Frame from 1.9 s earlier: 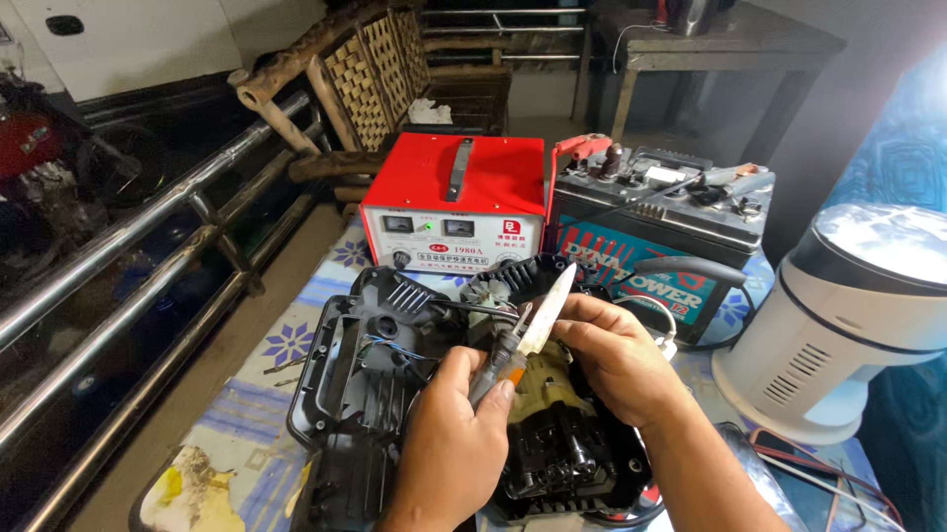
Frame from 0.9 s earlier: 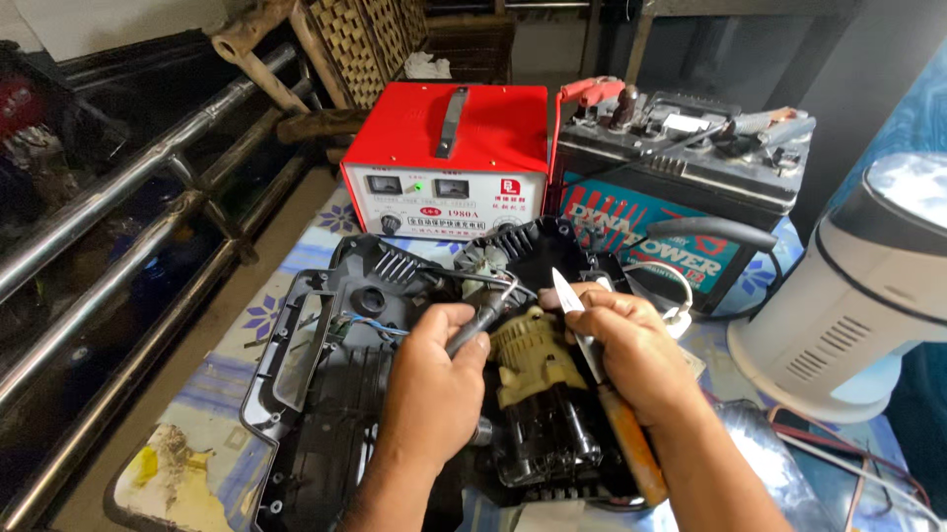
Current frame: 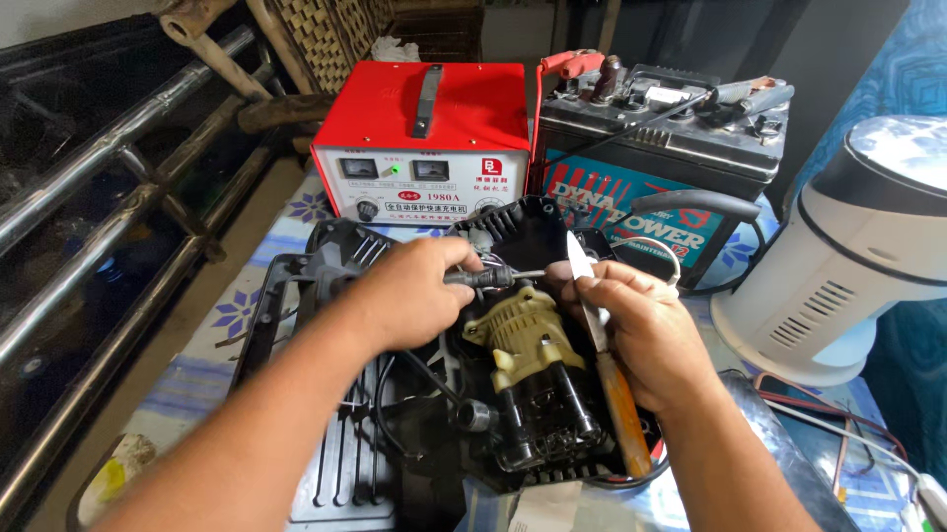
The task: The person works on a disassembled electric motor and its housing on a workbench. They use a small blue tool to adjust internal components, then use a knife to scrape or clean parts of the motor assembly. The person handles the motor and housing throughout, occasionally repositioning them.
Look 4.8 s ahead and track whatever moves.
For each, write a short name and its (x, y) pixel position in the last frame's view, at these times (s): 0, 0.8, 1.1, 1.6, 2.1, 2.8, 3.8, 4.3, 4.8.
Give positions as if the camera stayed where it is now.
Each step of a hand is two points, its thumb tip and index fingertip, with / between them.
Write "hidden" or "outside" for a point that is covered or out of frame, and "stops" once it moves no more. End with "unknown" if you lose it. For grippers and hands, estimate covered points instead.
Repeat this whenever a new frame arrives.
knife with orange wooden handle: (604, 352) (618, 312) (549, 255) (304, 178) (398, 213) (496, 325) (492, 310) (495, 286) (445, 277)
electric motor and pump assembly: (527, 343) (527, 343) (527, 343) (527, 343) (527, 343) (536, 341) (519, 350) (521, 354) (486, 352)
black plastic housing half: (570, 340) (570, 340) (570, 340) (570, 340) (570, 340) (605, 378) (585, 352) (588, 349) (580, 354)
black cable with gray ribbed sleeve: (488, 276) (467, 265) (470, 262) (475, 258) (489, 216) (515, 270) stops
left hand: (469, 297)/(478, 269) (478, 277)/(466, 256) (558, 290)/(542, 268) (324, 187)/(326, 186) (404, 228)/(415, 246) (481, 367)/(493, 322) (501, 338)/(492, 298) (511, 308)/(502, 296) (464, 311)/(463, 302)
right hand: (585, 280)/(565, 282) (608, 244)/(584, 244) (574, 191)/(564, 198) (494, 275)/(491, 262) (529, 233)/(522, 239) (570, 319)/(573, 288) (613, 279)/(594, 272) (612, 297)/(590, 281) (630, 305)/(615, 259)

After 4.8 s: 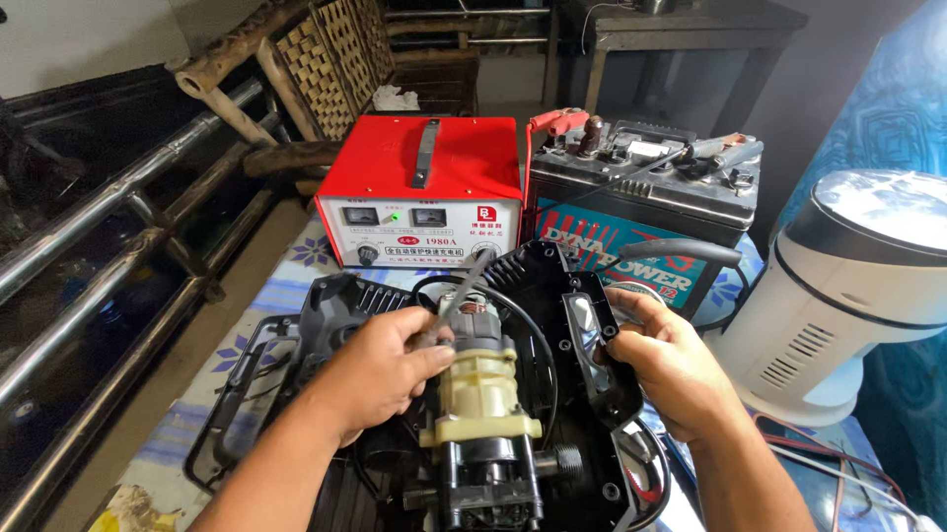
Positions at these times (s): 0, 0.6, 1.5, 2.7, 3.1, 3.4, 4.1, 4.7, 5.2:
knife with orange wooden handle: (440, 319) (409, 332) (390, 332) (414, 318) (443, 318) (432, 302) (442, 320) (405, 291) (398, 299)
electric motor and pump assembly: (478, 392) (456, 394) (446, 391) (538, 384) (538, 394) (534, 407) (542, 398) (500, 399) (451, 390)
black plastic housing half: (570, 392) (566, 390) (558, 388) (589, 401) (589, 401) (603, 427) (607, 408) (582, 411) (573, 340)
black plastic housing half: (303, 392) (303, 392) (303, 392) (303, 392) (303, 392) (303, 392) (303, 392) (303, 392) (247, 389)
left hand: (457, 352)/(456, 342) (415, 361)/(422, 349) (409, 358)/(414, 346) (426, 337)/(436, 329) (453, 326)/(459, 330) (445, 321)/(457, 307) (448, 331)/(456, 318) (420, 309)/(427, 281) (408, 324)/(406, 285)
right hand: (616, 343)/(601, 299) (623, 348)/(604, 295) (617, 346)/(609, 294) (494, 303)/(520, 328) (491, 315)/(498, 317) (498, 262)/(487, 290) (492, 295)/(494, 327) (450, 275)/(450, 275) (401, 262)/(461, 198)

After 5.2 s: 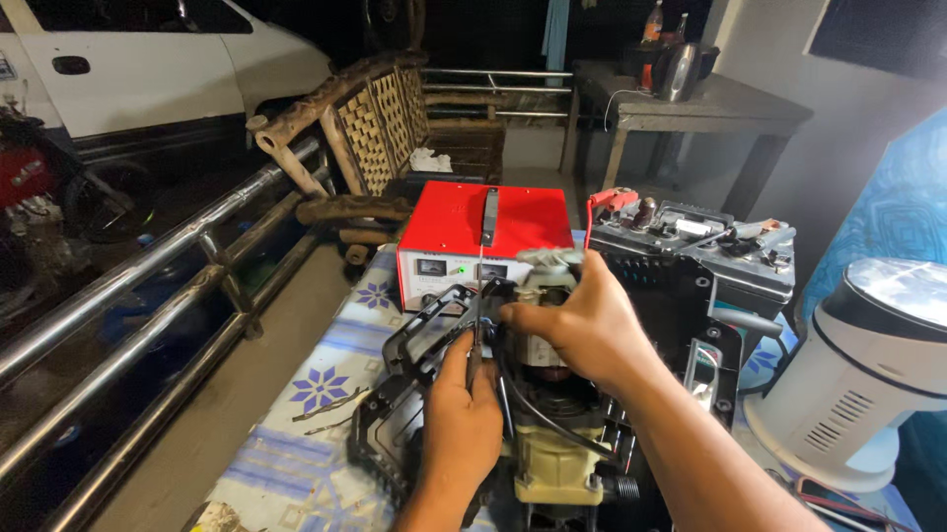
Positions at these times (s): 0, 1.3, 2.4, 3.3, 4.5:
knife with orange wooden handle: (476, 343) (556, 298) (739, 283) (709, 359) (687, 330)
electric motor and pump assembly: (555, 421) (593, 421) (610, 420) (609, 439) (607, 438)
black plastic housing half: (651, 384) (676, 380) (678, 384) (675, 399) (676, 400)
black plastic housing half: (414, 406) (455, 398) (465, 403) stops
left hand: (487, 365)/(482, 330) (559, 272)/(576, 295) (591, 321)/(593, 294) (589, 321)/(596, 301) (591, 327)/(592, 308)
right hand: (503, 311)/(546, 260) (618, 306)/(605, 278) (750, 253)/(733, 255) (679, 356)/(685, 355) (674, 342)/(665, 319)

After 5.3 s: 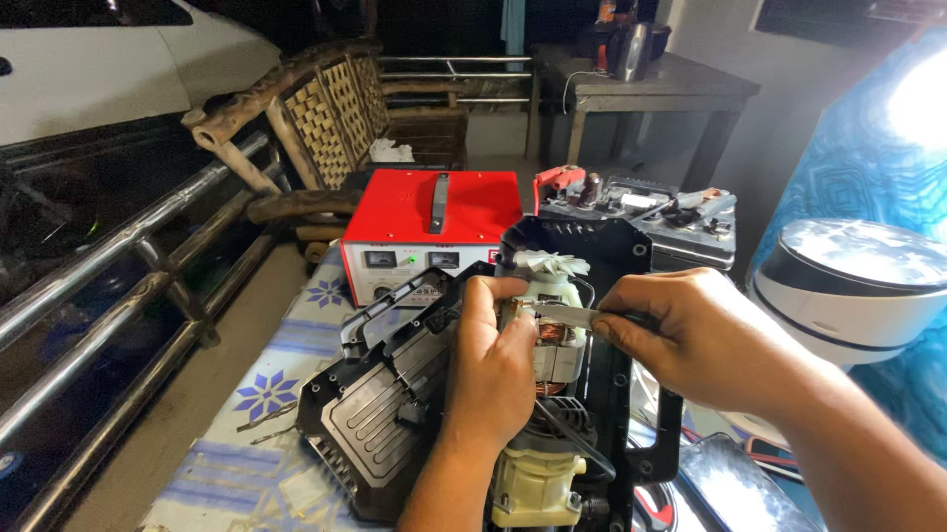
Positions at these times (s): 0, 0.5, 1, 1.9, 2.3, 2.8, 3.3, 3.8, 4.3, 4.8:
knife with orange wooden handle: (618, 321) (585, 308) (595, 306) (652, 296) (574, 301) (540, 313) (448, 299) (482, 336) (491, 359) (483, 309)
electric motor and pump assembly: (542, 421) (546, 425) (548, 427) (550, 428) (557, 439) (565, 429) (557, 432) stops
black plastic housing half: (607, 377) (610, 403) (612, 412) (616, 383) (628, 400) (631, 405) (627, 418) (624, 419) (617, 398) (621, 399)
black plastic housing half: (385, 402) (385, 402) (385, 402) (385, 402) (385, 402) (385, 402) (429, 443) (441, 435) stops
left hand: (525, 313)/(524, 294) (532, 312)/(529, 295) (534, 309)/(529, 293) (533, 318)/(531, 295) (563, 330)/(541, 301) (570, 323)/(558, 303) (466, 321)/(462, 305) (483, 377)/(508, 319) (477, 367)/(514, 353) (487, 301)/(499, 289)
right hand: (597, 334)/(604, 320) (557, 316)/(562, 292) (570, 317)/(590, 308) (604, 283)/(605, 299) (548, 236)/(541, 268) (590, 247)/(573, 246) (582, 297)/(557, 249) (577, 279)/(564, 251) (570, 287)/(563, 258) (575, 293)/(569, 258)

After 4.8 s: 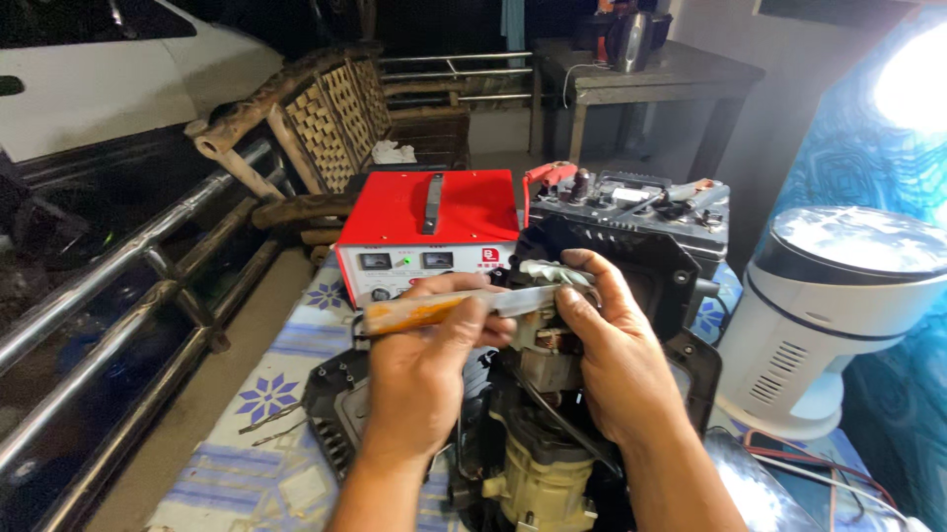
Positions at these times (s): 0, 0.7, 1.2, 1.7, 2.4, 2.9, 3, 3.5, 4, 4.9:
knife with orange wooden handle: (473, 306) (423, 342) (418, 347) (427, 351) (433, 355) (423, 339) (422, 339) (430, 349) (425, 330) (423, 318)
left hand: (476, 298)/(490, 286) (416, 336)/(432, 323) (421, 344)/(432, 328) (437, 354)/(443, 334) (448, 350)/(455, 333) (410, 333)/(424, 319) (398, 329)/(413, 313) (435, 346)/(445, 328) (422, 321)/(438, 314) (404, 299)/(425, 291)
right hand: (565, 288)/(560, 253) (564, 303)/(563, 253) stops

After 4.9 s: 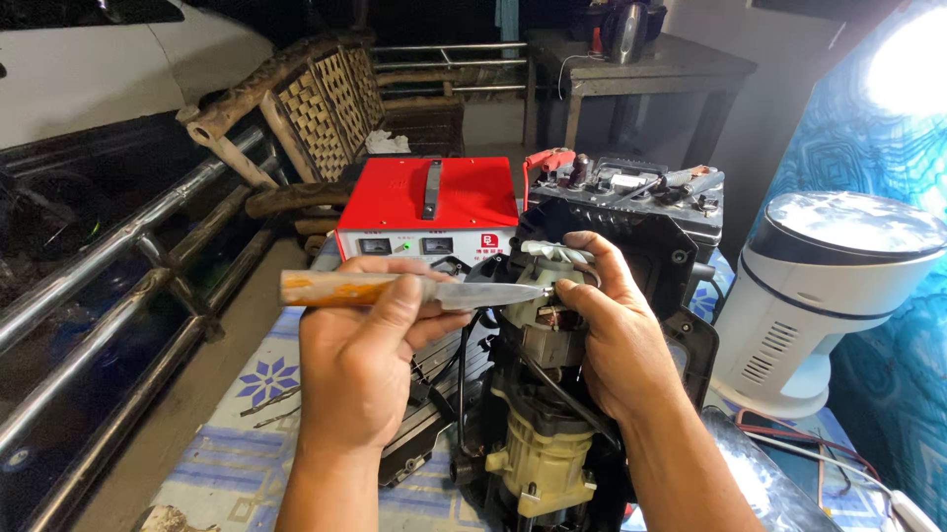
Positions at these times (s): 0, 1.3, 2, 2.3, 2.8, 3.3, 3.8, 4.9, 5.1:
knife with orange wooden handle: (422, 293) (428, 342) (427, 346) (430, 353) (449, 382) (436, 373) (431, 346) (423, 339) (416, 328)
left hand: (404, 273)/(424, 267) (435, 339)/(434, 320) (440, 346)/(442, 323) (445, 347)/(443, 322) (467, 368)/(452, 348) (448, 366)/(442, 343) (470, 333)/(467, 323) (453, 324)/(458, 315) (431, 314)/(437, 315)

